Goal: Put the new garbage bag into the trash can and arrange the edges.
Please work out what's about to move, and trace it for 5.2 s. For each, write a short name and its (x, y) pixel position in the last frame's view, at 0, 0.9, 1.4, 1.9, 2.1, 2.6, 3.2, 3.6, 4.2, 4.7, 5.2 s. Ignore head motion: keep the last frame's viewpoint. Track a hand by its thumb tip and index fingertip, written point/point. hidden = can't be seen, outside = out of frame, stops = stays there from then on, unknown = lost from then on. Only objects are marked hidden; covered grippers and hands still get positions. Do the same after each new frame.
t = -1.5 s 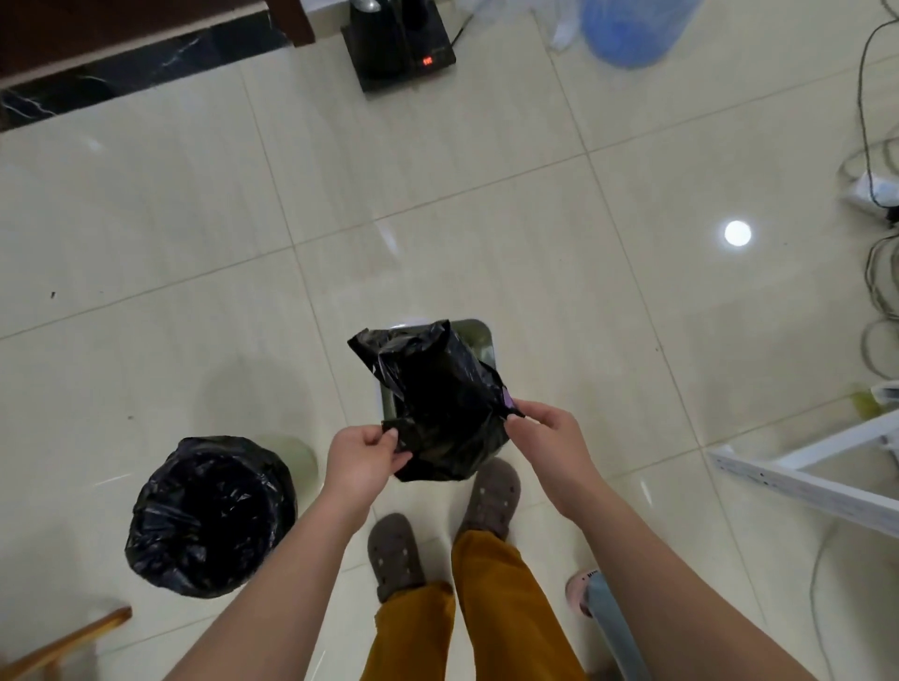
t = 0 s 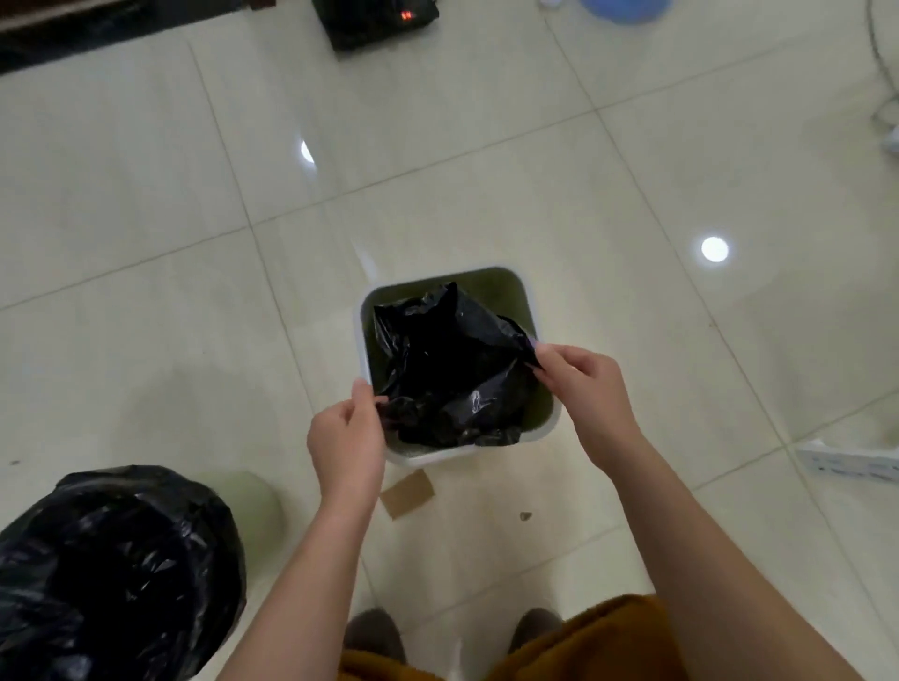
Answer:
black garbage bag: (449, 368) (465, 345) (458, 345) (461, 331) (461, 335) (452, 350) (447, 352) (443, 320) (441, 324) (442, 331) (452, 310)
green square trash can with white rim: (457, 365) (457, 365) (457, 365) (462, 373) (463, 370) (456, 373) (454, 372) (449, 337) (446, 338) (448, 336) (452, 323)
left hand: (355, 381)/(388, 414) (409, 298)/(399, 319) (373, 308)/(390, 306) (373, 290)/(403, 281) (363, 299)/(386, 261) (356, 316)/(377, 280) (383, 339)/(370, 299) (362, 330)/(334, 304) (327, 350)/(333, 344) (372, 356)/(366, 360) (372, 344)/(383, 296)
right hand: (534, 348)/(522, 349) (530, 276)/(525, 277) (539, 280)/(516, 270) (537, 284)/(522, 251) (534, 294)/(516, 254) (518, 299)/(498, 281) (516, 337)/(517, 305) (531, 308)/(539, 281) (551, 315)/(537, 313) (523, 337)/(534, 323) (552, 333)/(542, 286)

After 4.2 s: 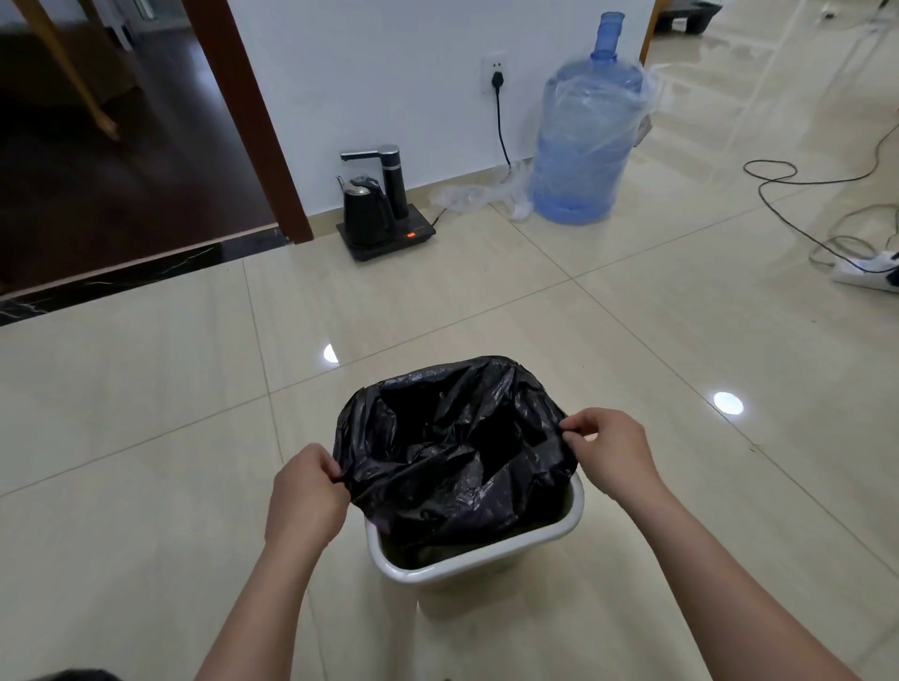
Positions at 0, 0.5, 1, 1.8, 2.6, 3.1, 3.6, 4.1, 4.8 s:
black garbage bag: (455, 449) (456, 458) (465, 431) (466, 420) (464, 428) (472, 431) (482, 415) (489, 407) (466, 413)
green square trash can with white rim: (462, 475) (465, 475) (469, 457) (469, 456) (467, 456) (472, 455) (482, 439) (489, 432) (468, 433)
left hand: (330, 489)/(338, 480) (381, 493)/(373, 500) (380, 477)/(392, 422) (352, 478)/(367, 480) (385, 472)/(373, 483) (399, 513)/(373, 488) (452, 510)/(410, 498) (419, 451)/(414, 431) (393, 464)/(376, 438)
right hand: (572, 431)/(556, 430) (546, 458)/(555, 443) (577, 448)/(555, 397) (582, 455)/(572, 464) (556, 461)/(579, 483) (560, 483)/(588, 473) (554, 427)/(599, 419) (535, 461)/(589, 400) (567, 430)/(571, 439)

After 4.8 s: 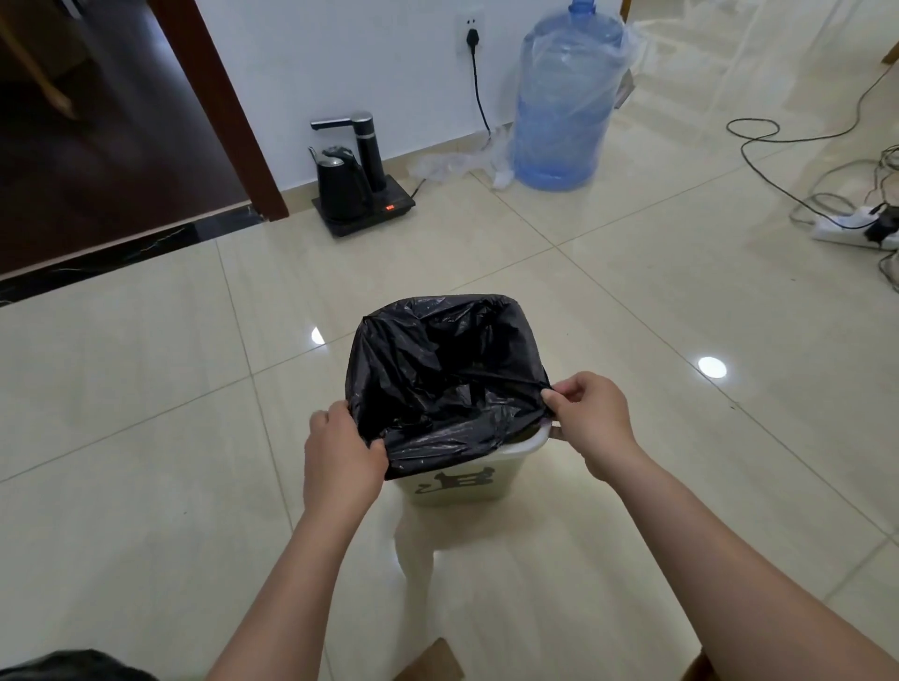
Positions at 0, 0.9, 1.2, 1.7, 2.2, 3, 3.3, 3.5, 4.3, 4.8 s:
black garbage bag: (447, 382) (451, 383) (449, 389) (448, 388) (452, 436) (463, 476) (467, 475) (471, 474) (477, 469) (481, 483)
green square trash can with white rim: (449, 402) (452, 401) (445, 402) (440, 401) (445, 445) (472, 486) stops
left hand: (375, 436)/(358, 411) (434, 458)/(403, 423) (433, 471)/(401, 425) (370, 425)/(356, 387) (386, 522)/(400, 487) (458, 449)/(457, 438) (416, 454)/(412, 464) (355, 465)/(370, 471) (393, 432)/(396, 415) (377, 399)/(382, 429)
right hand: (548, 394)/(552, 402) (557, 439)/(561, 416) (549, 450)/(557, 428) (517, 400)/(527, 371) (563, 441)/(526, 405) (499, 456)/(496, 437) (532, 440)/(534, 446) (553, 440)/(558, 443) (551, 415)/(544, 412) (545, 373)/(542, 382)

